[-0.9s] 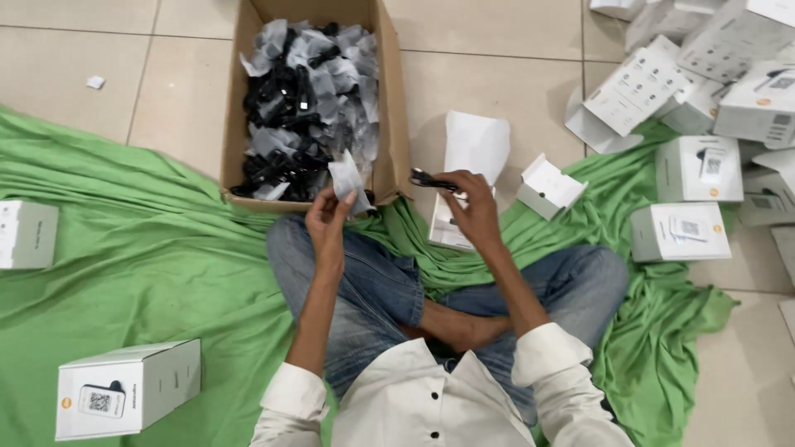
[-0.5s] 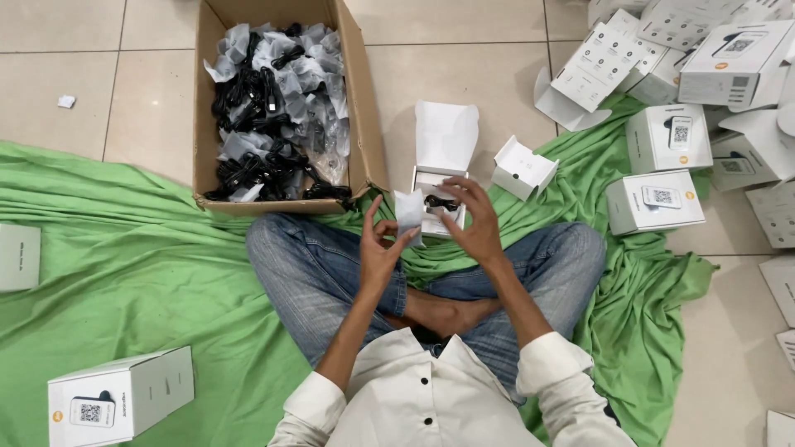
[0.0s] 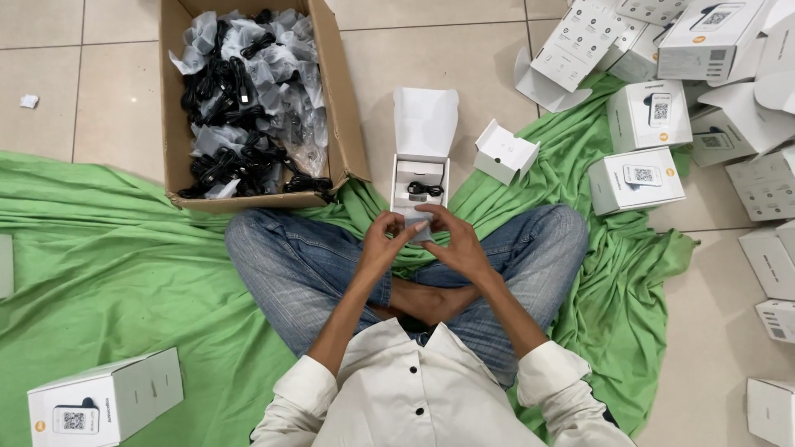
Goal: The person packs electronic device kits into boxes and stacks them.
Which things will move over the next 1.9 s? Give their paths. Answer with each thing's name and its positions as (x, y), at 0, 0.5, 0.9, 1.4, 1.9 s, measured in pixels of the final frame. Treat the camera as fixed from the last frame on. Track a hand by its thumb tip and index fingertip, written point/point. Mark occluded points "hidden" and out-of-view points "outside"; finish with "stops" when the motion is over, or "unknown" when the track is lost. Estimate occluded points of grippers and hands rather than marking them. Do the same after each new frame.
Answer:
plastic-wrapped power adapter: (416, 226) (448, 227) (445, 216) (420, 189) (424, 189)
left hand: (418, 225)/(408, 224) (432, 190)/(437, 180) (422, 181)/(418, 181) (403, 182)/(416, 155) (403, 190)/(420, 153)
right hand: (419, 246)/(417, 207) (444, 241)/(450, 214) (441, 230)/(447, 204) (422, 202)/(422, 180) (423, 198)/(425, 177)

